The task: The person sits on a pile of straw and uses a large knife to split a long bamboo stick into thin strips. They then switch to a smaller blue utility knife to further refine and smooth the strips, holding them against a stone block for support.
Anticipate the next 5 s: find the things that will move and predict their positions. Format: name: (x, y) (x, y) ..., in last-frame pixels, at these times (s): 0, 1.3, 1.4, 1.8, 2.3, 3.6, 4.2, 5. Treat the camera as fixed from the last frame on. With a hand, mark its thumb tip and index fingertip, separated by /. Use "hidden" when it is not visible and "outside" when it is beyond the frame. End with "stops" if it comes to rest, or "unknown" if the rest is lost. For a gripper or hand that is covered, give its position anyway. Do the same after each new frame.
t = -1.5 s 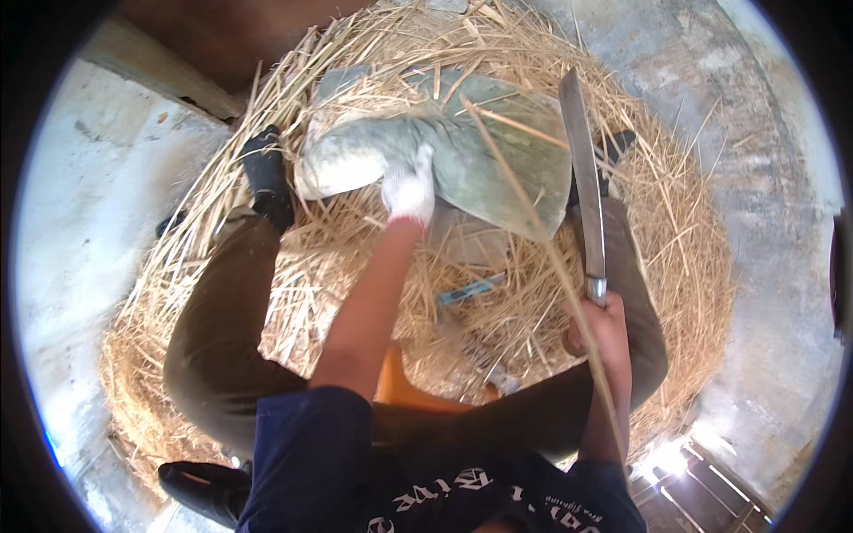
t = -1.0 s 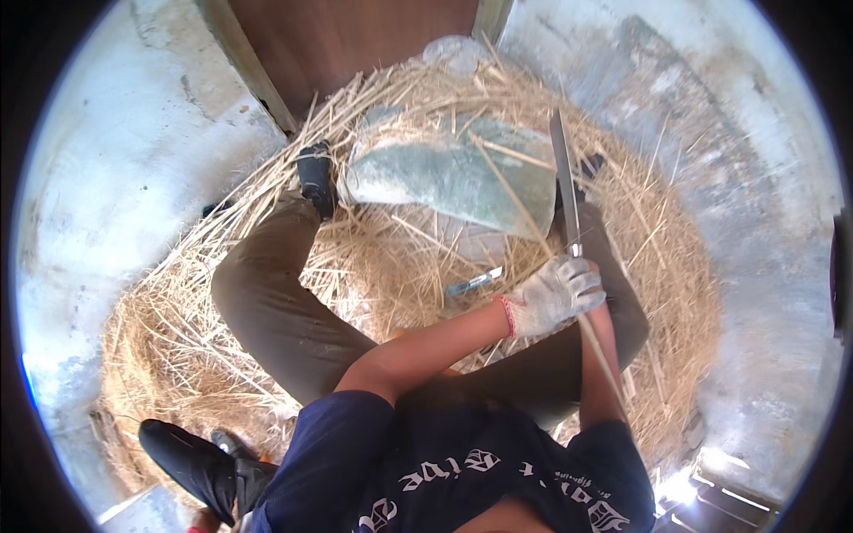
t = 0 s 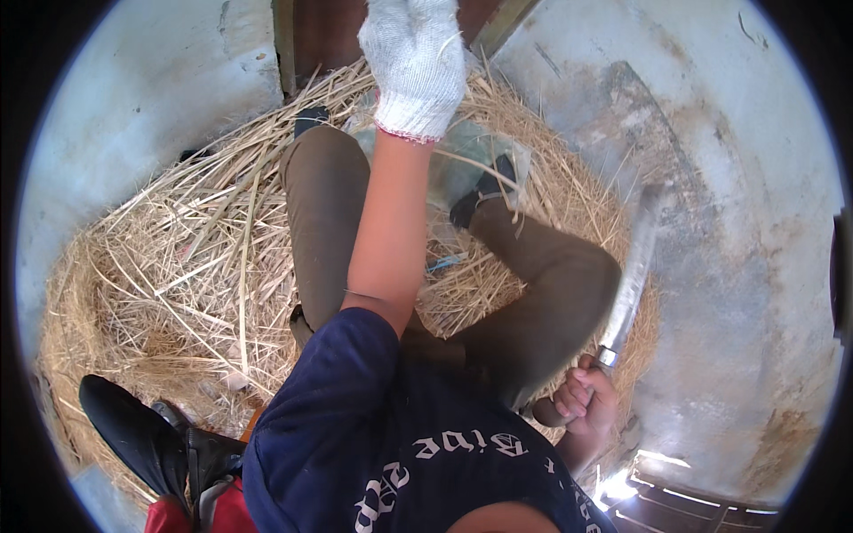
large machete knife: (624, 304) (426, 222) (430, 224) (486, 203) (435, 241) (429, 252) (556, 195) (477, 210)
long bamboo strip: hidden (443, 150) (441, 150) (439, 159) (443, 162) (437, 160) (438, 170) (433, 164)
left hand: outside (424, 20)/(439, 42) (425, 15)/(439, 40) (434, 15)/(444, 7) (448, 13)/(463, 29) (439, 21)/(453, 36) (453, 33)/(450, 21) (431, 22)/(451, 34)
right hand: (582, 370)/(584, 365) (419, 262)/(420, 267) (417, 265)/(416, 273) (454, 262)/(451, 270) (426, 289)/(434, 293) (421, 287)/(423, 296) (471, 241)/(467, 250) (451, 251)/(452, 260)

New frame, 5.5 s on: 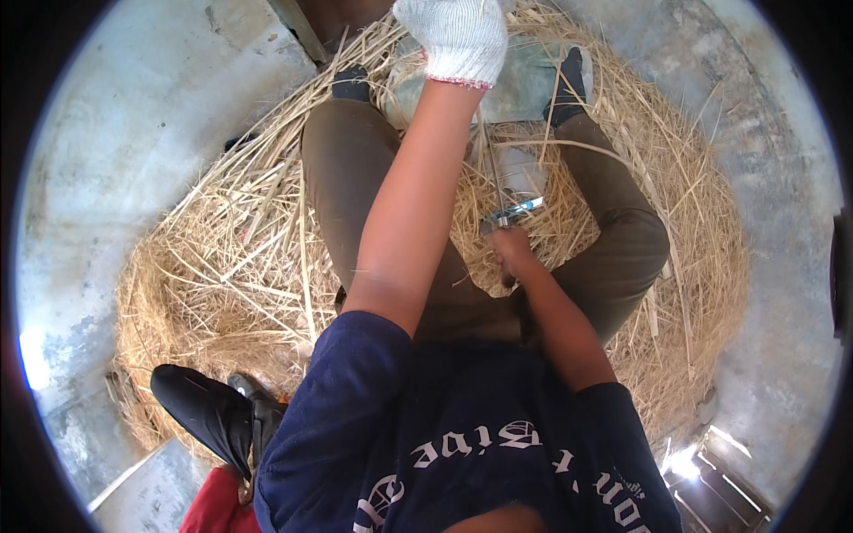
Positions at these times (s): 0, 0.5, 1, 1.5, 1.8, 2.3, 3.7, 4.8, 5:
large machete knife: (497, 189) (492, 181) (594, 101) (503, 180) (553, 125) (503, 187) (648, 155) (498, 195) (525, 166)
long bamboo strip: (480, 113) (464, 109) (450, 106) (475, 98) (465, 95) (469, 94) (465, 107) stops
right hand: (492, 236)/(492, 244) (477, 229)/(491, 233) (519, 177)/(522, 191) (487, 227)/(493, 237) (519, 200)/(524, 211) (494, 240)/(500, 246) (545, 180)/(552, 201) (493, 233)/(505, 235) (518, 183)/(533, 198)

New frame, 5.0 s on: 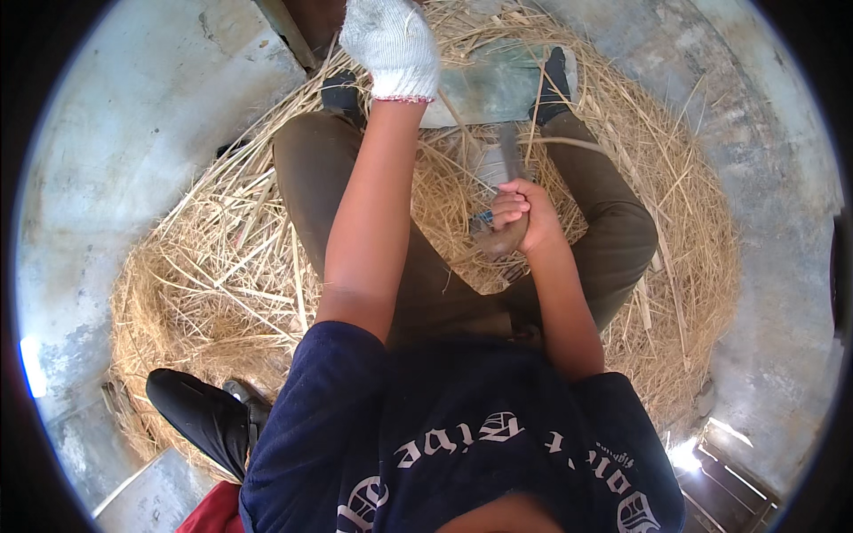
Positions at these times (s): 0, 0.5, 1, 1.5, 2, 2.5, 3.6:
large machete knife: (512, 163) (500, 196) (472, 180) (574, 73) (575, 68) (449, 131) hidden
long bamboo strip: (448, 107) (481, 119) (425, 48) (405, 41) (393, 19) outside hidden
right hand: (505, 180)/(520, 194) (490, 230)/(501, 241) (457, 232)/(468, 235) (540, 145)/(552, 155) (503, 63)/(501, 77) (436, 173)/(438, 176) unknown

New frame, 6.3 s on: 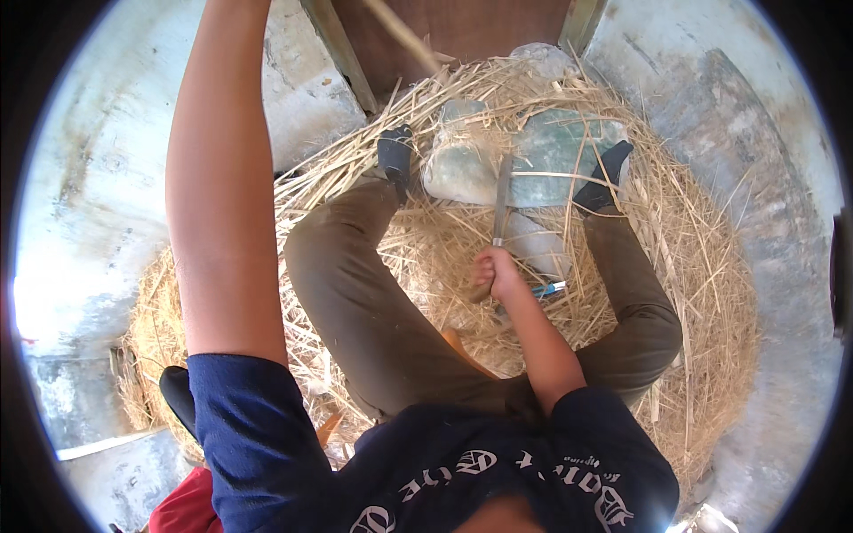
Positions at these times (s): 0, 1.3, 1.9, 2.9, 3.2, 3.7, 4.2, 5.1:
large machete knife: (501, 211) (654, 182) (518, 267) (658, 200) (531, 262) (568, 234) (533, 269) (556, 217)
long bamboo strip: (393, 24) (495, 144) (479, 128) (495, 150) (490, 140) (463, 124) (245, 206) (401, 67)
right hand: (478, 249)/(485, 256) (573, 239)/(571, 250) (498, 308)/(501, 314) (584, 241)/(577, 262) (517, 306)/(519, 314) (537, 285)/(540, 296) (515, 295)/(517, 302) (537, 267)/(539, 280)

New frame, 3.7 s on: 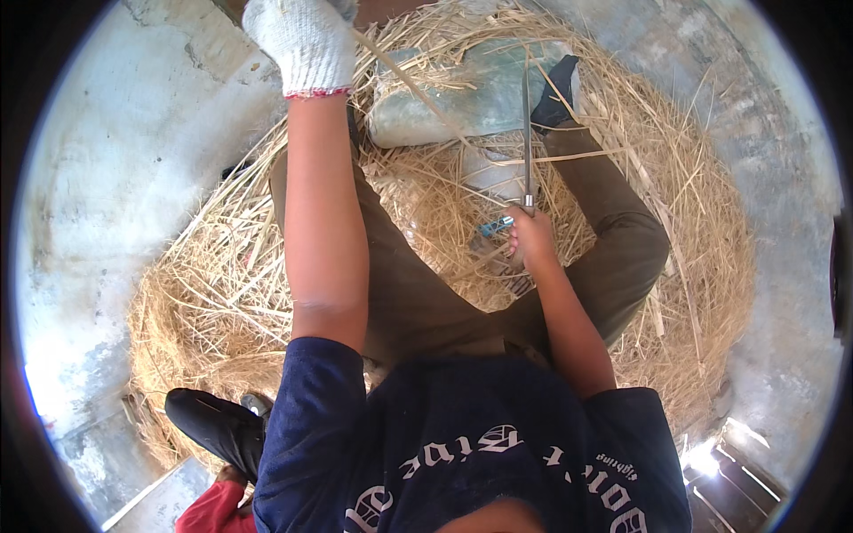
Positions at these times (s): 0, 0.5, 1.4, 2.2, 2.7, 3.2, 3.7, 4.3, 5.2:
large machete knife: (526, 153) (500, 198) (509, 137) (483, 138) (471, 162) (483, 94) (408, 93) (459, 130) (469, 149)
long bamboo strip: (373, 51) (176, 187) (298, 16) (316, 2) (310, 7) (297, 16) (316, 8) (385, 13) (164, 176)
right hand: (505, 211)/(512, 222) (487, 228)/(491, 235) (500, 191)/(505, 204) (467, 187)/(473, 198) (459, 211)/(465, 216) (475, 162)/(482, 177) (436, 172)/(443, 183) (459, 180)/(462, 186) (467, 187)/(473, 194)

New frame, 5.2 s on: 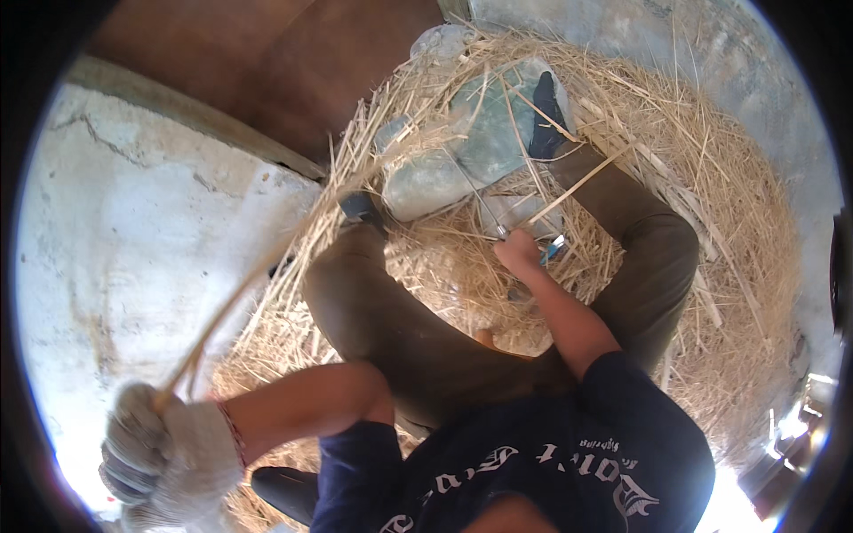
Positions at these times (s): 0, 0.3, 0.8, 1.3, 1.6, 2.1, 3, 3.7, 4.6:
large machete knife: (480, 200) (473, 185) (345, 186) (375, 172) (373, 167) (373, 166) (385, 160) (398, 164) (447, 196)
long bamboo strip: (207, 333) (194, 224) (194, 157) (200, 118) (203, 127) (210, 104) (217, 108) (263, 113) (273, 125)
left hand: (101, 468)/(127, 445) (100, 325)/(151, 273) (170, 153)/(194, 128) (216, 120)/(224, 110) (205, 126)/(216, 111) (231, 103)/(241, 97) (251, 118)/(254, 102) (269, 114)/(269, 98) (261, 125)/(262, 114)
right hand: (489, 238)/(498, 242) (476, 236)/(480, 242) (432, 255)/(449, 260) (437, 251)/(450, 256) (440, 246)/(450, 250) (428, 252)/(439, 255) (439, 243)/(448, 246) (443, 241)/(451, 244) (459, 249)/(468, 255)

